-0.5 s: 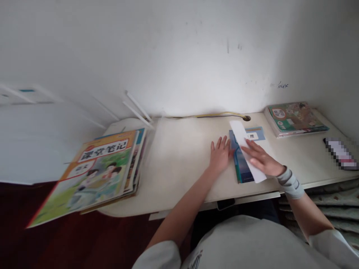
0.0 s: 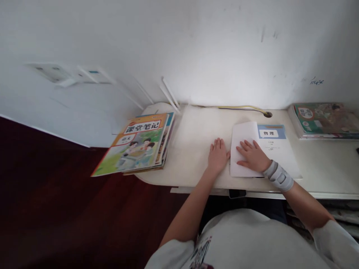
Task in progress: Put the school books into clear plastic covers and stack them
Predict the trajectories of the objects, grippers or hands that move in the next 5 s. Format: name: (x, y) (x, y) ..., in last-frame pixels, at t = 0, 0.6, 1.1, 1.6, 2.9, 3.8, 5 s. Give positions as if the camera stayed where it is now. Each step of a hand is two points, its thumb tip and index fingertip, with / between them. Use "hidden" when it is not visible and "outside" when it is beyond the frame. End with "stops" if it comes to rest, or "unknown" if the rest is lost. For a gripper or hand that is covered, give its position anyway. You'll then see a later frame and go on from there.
blue physics textbook: (263, 151) (262, 151) (260, 151) (259, 150) (257, 151) (254, 152) (253, 153)
clear plastic book cover: (244, 152) (241, 151) (243, 152) (246, 150) (251, 151) stops
left hand: (228, 151)/(221, 140) (220, 147)/(223, 141) (224, 146)/(226, 139) (227, 152)/(225, 143) (237, 175)/(238, 173) (231, 179)/(230, 182) (203, 158)/(200, 161)
right hand: (238, 162)/(236, 147) (237, 158)/(236, 146) (233, 165)/(231, 152) (235, 148)/(233, 138) (241, 130)/(243, 122) (237, 142)/(234, 132) (234, 138)/(237, 127)

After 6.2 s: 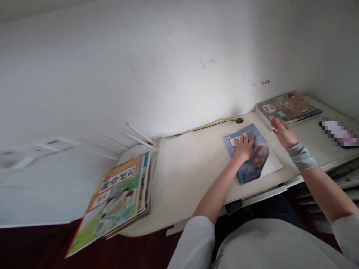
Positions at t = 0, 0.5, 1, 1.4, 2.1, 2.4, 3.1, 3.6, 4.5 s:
blue physics textbook: (250, 153) (250, 152) (251, 154) (254, 154) (249, 164) (251, 164) (247, 160) (244, 163) (247, 162)
clear plastic book cover: (250, 153) (250, 152) (251, 154) (254, 155) (249, 164) (251, 164) (247, 159) (244, 163) (249, 161)
left hand: (262, 146)/(254, 136) (267, 161)/(263, 148) (251, 147)/(244, 136) (242, 139)/(238, 133) (227, 147)/(221, 150) (236, 135)/(234, 138) (218, 142)/(218, 139) (219, 146)/(221, 145) (218, 147)/(221, 147)
right hand: (277, 119)/(268, 117) (268, 161)/(261, 156) (262, 173)/(261, 156) (248, 185)/(244, 175) (278, 148)/(285, 149) (279, 147)/(282, 149) (263, 135)/(264, 134) (299, 133)/(297, 130) (237, 180)/(231, 163)

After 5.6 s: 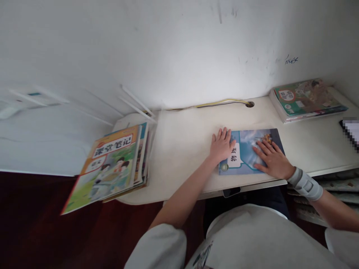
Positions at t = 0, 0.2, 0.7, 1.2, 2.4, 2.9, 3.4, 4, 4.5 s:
left hand: (235, 140)/(230, 129) (235, 140)/(230, 130) (231, 139)/(226, 130) (222, 133)/(220, 129) (222, 129)/(221, 125) (223, 124)/(220, 131) (254, 135)/(251, 127) (235, 133)/(234, 127) (243, 131)/(240, 129)
right hand: (256, 164)/(254, 147) (242, 156)/(242, 141) (269, 133)/(270, 126) (272, 130)/(274, 127) (249, 125)/(249, 128) (252, 125)/(262, 129) (251, 127)/(253, 126) (263, 140)/(264, 129) (256, 172)/(248, 169)

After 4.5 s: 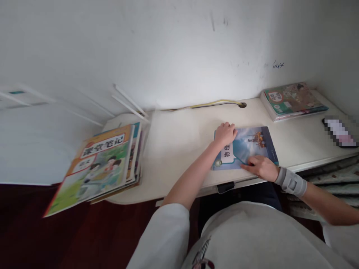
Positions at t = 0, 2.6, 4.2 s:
blue physics textbook: (245, 148) (289, 99) (293, 98)
clear plastic book cover: (245, 148) (289, 99) (293, 98)
left hand: (236, 130)/(233, 129) (262, 105)/(261, 103) (193, 140)/(198, 135)
right hand: (248, 167)/(241, 165) (300, 107)/(306, 104) unknown

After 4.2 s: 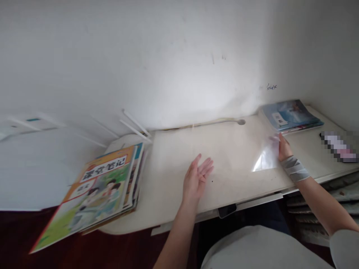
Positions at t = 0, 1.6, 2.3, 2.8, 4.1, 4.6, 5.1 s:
orange and green workbook: hidden (125, 143) (210, 160) (210, 160) (210, 158) (221, 158) (222, 158)
clear plastic book cover: (238, 149) (229, 157) stops
left hand: (195, 160)/(200, 155) (99, 178)/(91, 166) (196, 170)/(194, 163) (193, 172)/(191, 166) (212, 172)/(200, 154) (251, 165)/(255, 157) (253, 166)/(255, 158)

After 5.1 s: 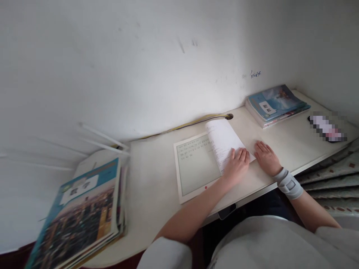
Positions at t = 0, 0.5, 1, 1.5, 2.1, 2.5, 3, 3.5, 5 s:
orange and green workbook: (213, 159) (214, 158) (217, 159) (219, 157) (217, 158) (216, 157) (217, 157) (219, 158) (223, 155)
left hand: (247, 162)/(249, 153) (249, 159)/(248, 150) (255, 162)/(256, 153) (252, 152)/(252, 149) (225, 132)/(221, 128) (226, 128)/(222, 122) (228, 125)/(223, 121) (231, 133)/(224, 127) (179, 167)/(176, 159)
right hand: (256, 153)/(254, 145) (259, 150)/(253, 146) (258, 150)/(255, 144) (256, 152)/(254, 145) (255, 152)/(253, 146) (251, 155)/(253, 147) (252, 155)/(253, 147) (254, 154)/(254, 148) (225, 157)/(221, 153)

